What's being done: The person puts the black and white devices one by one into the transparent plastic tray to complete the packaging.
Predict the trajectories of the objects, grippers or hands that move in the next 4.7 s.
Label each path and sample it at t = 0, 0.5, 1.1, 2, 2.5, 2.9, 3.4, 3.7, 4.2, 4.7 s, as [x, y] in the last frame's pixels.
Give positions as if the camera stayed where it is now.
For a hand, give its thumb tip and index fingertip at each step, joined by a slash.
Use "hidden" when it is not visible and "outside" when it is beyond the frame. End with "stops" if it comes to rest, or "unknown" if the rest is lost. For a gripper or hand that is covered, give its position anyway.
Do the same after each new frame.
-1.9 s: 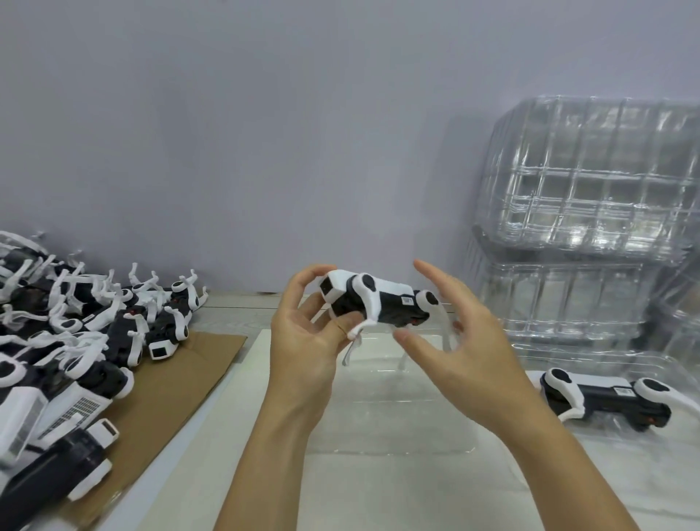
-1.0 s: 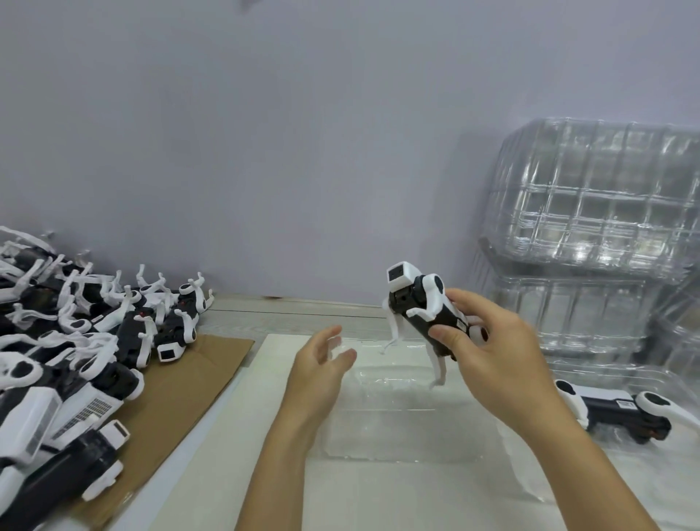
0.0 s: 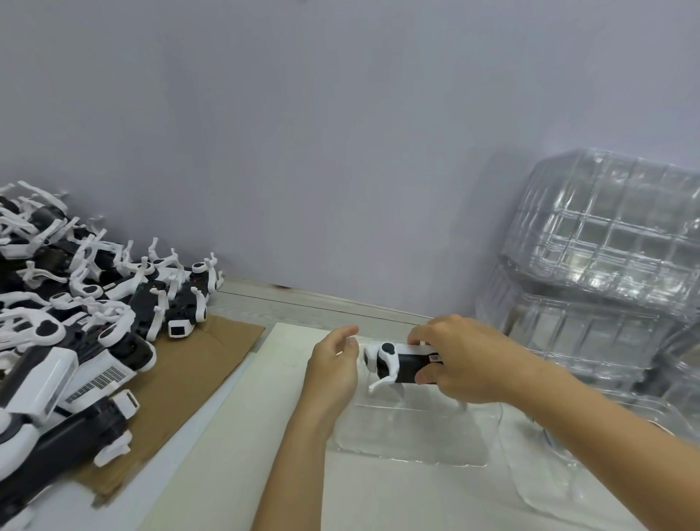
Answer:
black and white robot dog device: [409, 363] [406, 377] [409, 378] [408, 373] [411, 375] [415, 378] [418, 379] [417, 381] [419, 380] [423, 329]
transparent plastic tray: [413, 405] [413, 401] [414, 401] [413, 401] [413, 403] [417, 404] [417, 404] [417, 403] [420, 399] [425, 339]
left hand: [350, 336]/[361, 322] [349, 334]/[360, 322] [351, 335]/[359, 322] [352, 336]/[363, 323] [354, 337]/[365, 324] [354, 339]/[366, 325] [386, 341]/[365, 324] [387, 343]/[352, 331] [383, 344]/[356, 367] [399, 318]/[354, 285]
right hand: [415, 369]/[414, 354] [406, 382]/[406, 369] [423, 366]/[427, 366] [384, 376]/[378, 351] [377, 377]/[378, 357] [397, 369]/[388, 364] [435, 349]/[423, 328] [465, 353]/[464, 357] [455, 356]/[470, 345] [452, 333]/[492, 287]

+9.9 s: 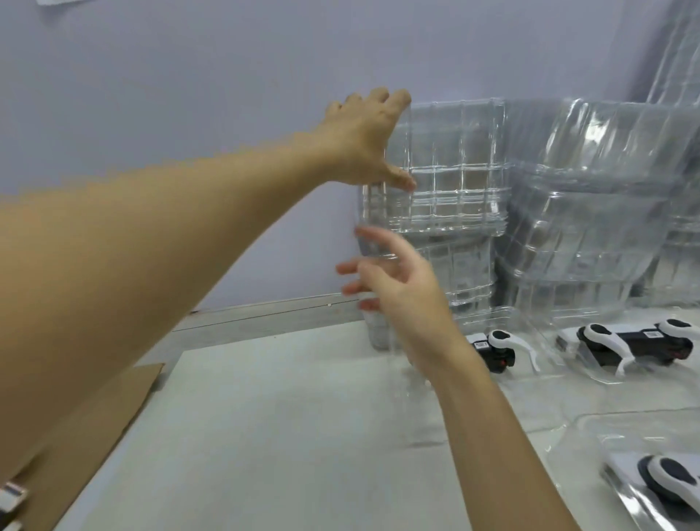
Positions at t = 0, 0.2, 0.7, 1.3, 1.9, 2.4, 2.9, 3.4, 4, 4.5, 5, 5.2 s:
transparent plastic tray: [440, 136] [440, 132] [442, 115] [439, 68] [422, 64] outside [233, 272] [246, 362] [269, 333] [278, 350] [291, 381] [293, 378]
bunch of nested transparent trays: [440, 159] [440, 159] [440, 159] [439, 87] [426, 82] [439, 88] [437, 100] [329, 117] stops

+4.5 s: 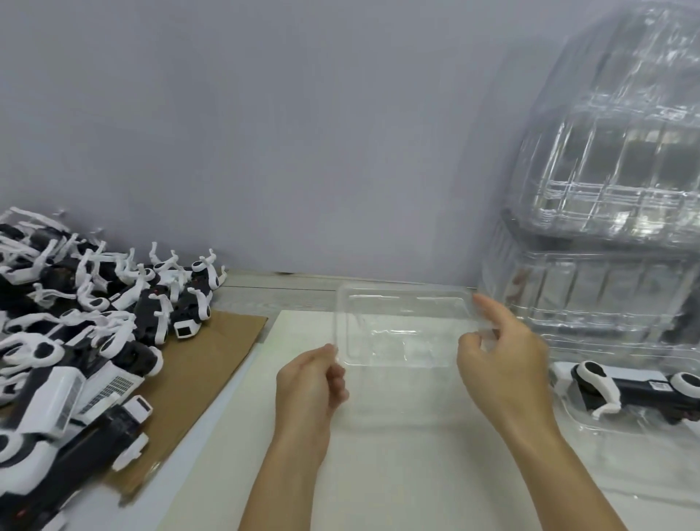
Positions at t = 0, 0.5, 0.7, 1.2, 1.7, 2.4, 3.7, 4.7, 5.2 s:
transparent plastic tray: [410, 334] [420, 371] [425, 369] [425, 369] [425, 369] [425, 369] [394, 377] [423, 400] [421, 402]
black and white robot dog device: [191, 305] [191, 305] [191, 305] [200, 294] [307, 306] [415, 320] [471, 284] [444, 308] [410, 342]
left hand: [331, 354]/[339, 352] [323, 333]/[324, 331] [289, 307]/[269, 292] [246, 293]/[219, 283] [284, 299]/[297, 288] [380, 273]/[367, 266] [330, 303]/[330, 302] [383, 396]/[335, 346] [375, 392]/[373, 331]
right hand: [472, 335]/[470, 289] [464, 342]/[451, 319] [468, 338]/[454, 315] [472, 333]/[467, 303] [478, 328]/[467, 299] [453, 290]/[435, 290] [472, 295]/[497, 276] [449, 313]/[465, 299] [418, 336]/[430, 335]

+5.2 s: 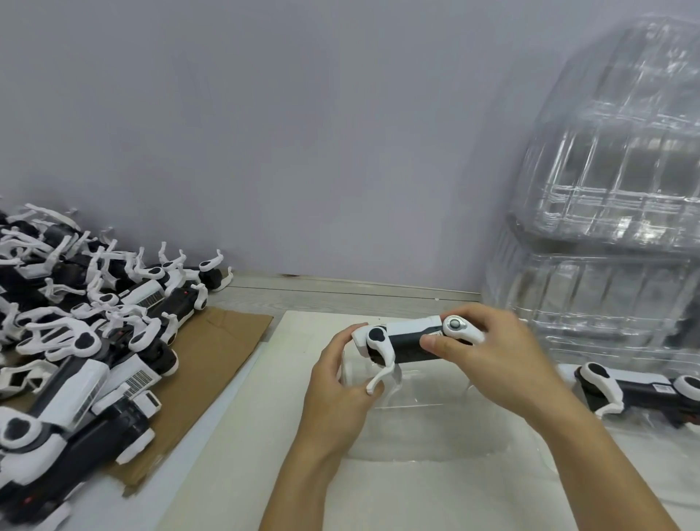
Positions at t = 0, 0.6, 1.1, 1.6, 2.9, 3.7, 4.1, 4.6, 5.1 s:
black and white robot dog device: [416, 339] [423, 339] [426, 348] [422, 351] [430, 334] [423, 362] stops
left hand: [380, 389]/[378, 330] [386, 382]/[374, 330] [396, 385]/[377, 327] [401, 387]/[385, 331] [385, 390]/[382, 326] [392, 378]/[378, 325] [393, 377]/[377, 325] [392, 382]/[382, 326] [382, 381]/[382, 326]
right hand: [424, 334]/[435, 333] [435, 331]/[441, 335] [436, 337]/[433, 328] [431, 344]/[435, 343] [429, 338]/[422, 331] [416, 367]/[415, 358] [414, 371]/[406, 331] [460, 372]/[456, 350] [393, 333]/[392, 320]

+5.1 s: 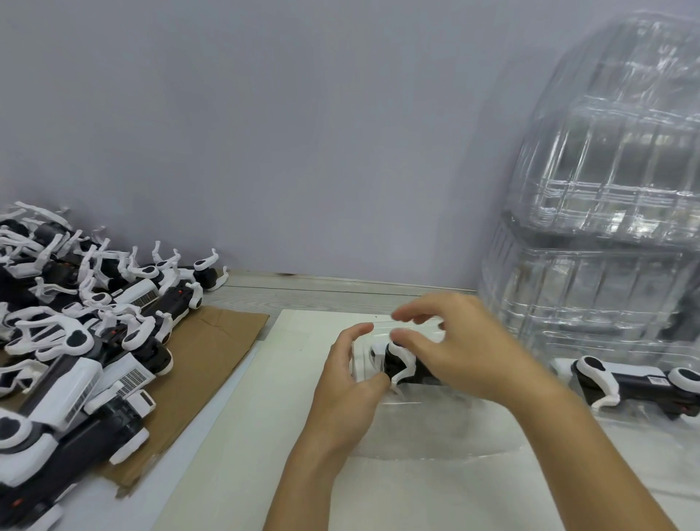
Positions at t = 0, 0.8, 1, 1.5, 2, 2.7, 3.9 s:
transparent plastic tray: [433, 396] [429, 397] [428, 398] [428, 393] [430, 394] [428, 392] [406, 348]
black and white robot dog device: [424, 361] [421, 368] [421, 368] [426, 367] [427, 369] [427, 372] [404, 337]
left hand: [380, 377]/[379, 322] [384, 375]/[377, 321] [380, 377]/[383, 324] [383, 375]/[405, 342] [406, 373]/[404, 356] [390, 337]/[353, 325] [381, 319]/[335, 294]
right hand: [391, 329]/[389, 315] [393, 366]/[387, 350] [392, 365]/[386, 349] [462, 342]/[475, 333] [461, 347]/[471, 336] [443, 341]/[465, 312] [436, 307]/[448, 288]

